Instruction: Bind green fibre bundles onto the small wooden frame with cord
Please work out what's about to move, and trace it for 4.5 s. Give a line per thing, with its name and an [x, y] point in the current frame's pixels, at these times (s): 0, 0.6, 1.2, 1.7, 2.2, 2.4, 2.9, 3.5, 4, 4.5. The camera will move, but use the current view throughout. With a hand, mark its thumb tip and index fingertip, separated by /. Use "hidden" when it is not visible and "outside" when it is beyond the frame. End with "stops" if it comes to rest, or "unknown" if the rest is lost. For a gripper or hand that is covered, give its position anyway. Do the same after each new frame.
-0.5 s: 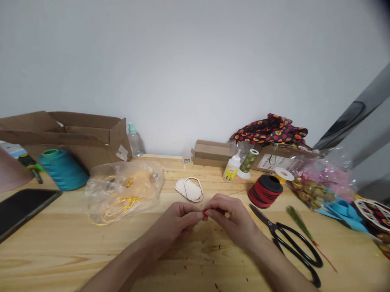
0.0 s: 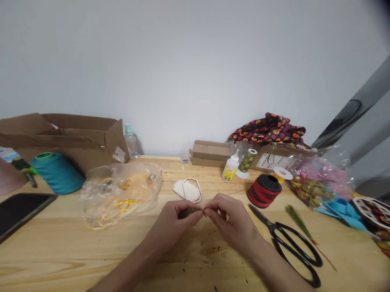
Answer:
green fibre bundle with red cord: [195, 212] [199, 212] [197, 208] [198, 208] [197, 205] [198, 206] [196, 203] [197, 207] [198, 208] [199, 209]
left hand: [204, 212]/[207, 215] [204, 212]/[205, 218] [201, 207]/[201, 215] [201, 207]/[199, 216] [202, 204]/[202, 214] [203, 205]/[204, 211] [201, 203]/[202, 213] [203, 207]/[203, 212] [203, 208]/[203, 216] [203, 207]/[198, 218]

